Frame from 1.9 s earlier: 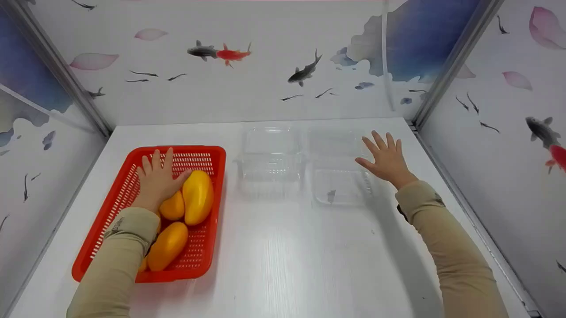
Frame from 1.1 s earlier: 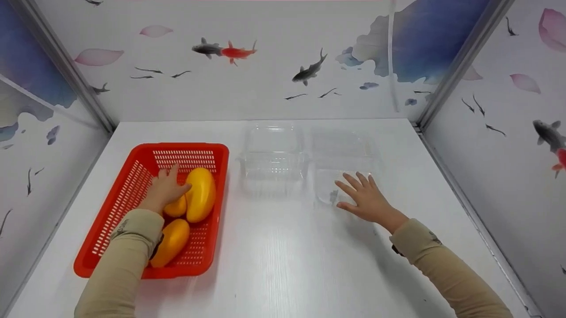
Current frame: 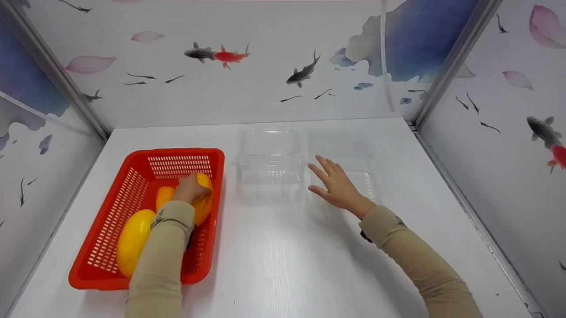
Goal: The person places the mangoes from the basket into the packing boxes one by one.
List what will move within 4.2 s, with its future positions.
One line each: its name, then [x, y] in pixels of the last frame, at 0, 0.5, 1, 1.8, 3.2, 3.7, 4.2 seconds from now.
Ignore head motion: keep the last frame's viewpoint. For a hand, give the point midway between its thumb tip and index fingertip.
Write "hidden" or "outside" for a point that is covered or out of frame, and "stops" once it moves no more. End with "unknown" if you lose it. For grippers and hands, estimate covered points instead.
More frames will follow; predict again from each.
large yellow mango: [202, 199] [202, 198] [201, 198] [201, 196] [265, 159] [284, 173] [286, 181]
clear plastic clamshell box: [271, 161] [270, 164] [271, 171] [269, 171] [265, 174] stops
left hand: [209, 184] [208, 187] [206, 180] [204, 178] [273, 148] [291, 166] [293, 173]
right hand: [313, 177] [305, 174] [307, 197] stops

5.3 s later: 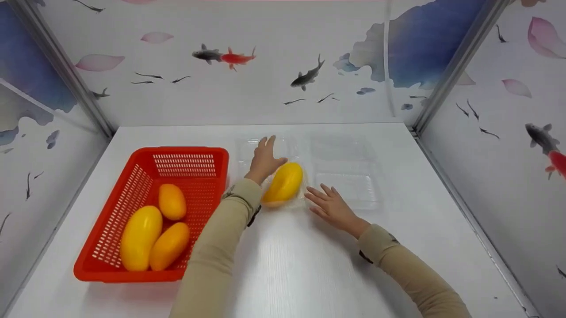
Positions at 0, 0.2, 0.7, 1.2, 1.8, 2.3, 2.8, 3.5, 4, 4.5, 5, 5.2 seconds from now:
small orange mango: [172, 201] [172, 201] [172, 201] [172, 201] [178, 203] [177, 202] [175, 201] [181, 165] [217, 150] [252, 165] [259, 179] [261, 182]
left hand: [285, 149] [267, 136] [192, 161] [183, 186] [185, 194] [186, 196] [187, 195] [187, 158] [226, 145] [260, 161] [269, 176] [270, 178]

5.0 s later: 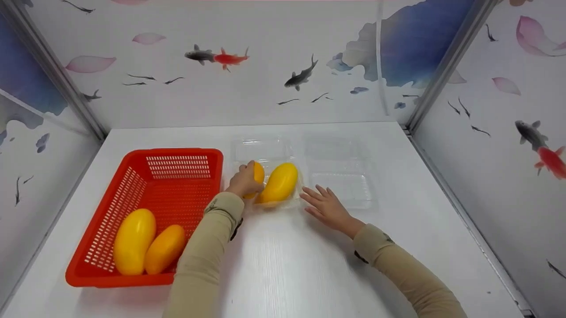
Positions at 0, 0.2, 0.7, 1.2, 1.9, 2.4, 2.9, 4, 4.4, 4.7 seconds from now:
left hand: [264, 176] [265, 178] [265, 183] [264, 182] [251, 183] [240, 190] stops
right hand: [306, 202] [307, 203] [307, 203] [307, 203] [308, 204] [307, 204] [300, 162] [313, 141] [313, 133] [314, 136]

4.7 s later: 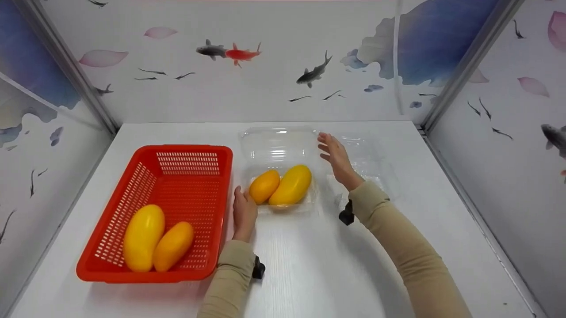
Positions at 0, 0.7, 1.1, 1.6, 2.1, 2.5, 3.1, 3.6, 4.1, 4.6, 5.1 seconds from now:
clear plastic clamshell box: [279, 173] [280, 183] [280, 182] [280, 175] [279, 174] [279, 173] [279, 171] [280, 172] [280, 174] [281, 182] [281, 184]
right hand: [326, 136] [330, 177] [328, 187] [335, 166] [322, 149] [319, 146] [322, 142] [322, 141] [325, 141] [329, 162] [325, 193]

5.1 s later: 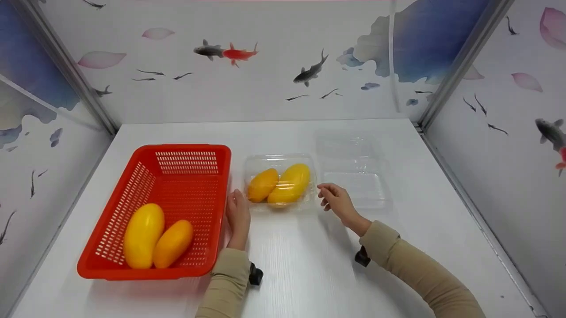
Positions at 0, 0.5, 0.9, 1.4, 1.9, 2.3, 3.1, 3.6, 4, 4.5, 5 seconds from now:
clear plastic clamshell box: [279, 182] [279, 183] [279, 184] [279, 183] [279, 183] [280, 184] [280, 183] [277, 173] [271, 159] [267, 149] [266, 148]
left hand: [242, 191] [246, 194] [247, 194] [246, 194] [250, 194] [249, 194] [289, 196] [294, 192] [287, 174] [282, 163] [279, 161]
right hand: [323, 190] [322, 199] [326, 203] [314, 203] [315, 205] [314, 205] [366, 172] [393, 164] [392, 166] [387, 170] [380, 175]

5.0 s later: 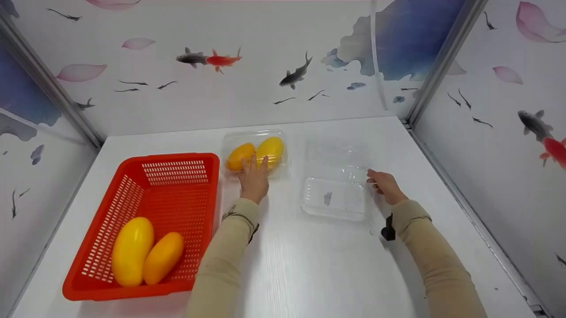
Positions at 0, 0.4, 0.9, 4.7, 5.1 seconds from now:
medium orange mango: [164, 258] [164, 258] [164, 258] [170, 248] [167, 230]
clear plastic clamshell box: [334, 178] [334, 180] [333, 188] [265, 202] [266, 200]
left hand: [269, 166] [269, 163] [250, 143] [187, 235] [180, 218]
right hand: [371, 174] [369, 173] [369, 176] [310, 203] [310, 203]

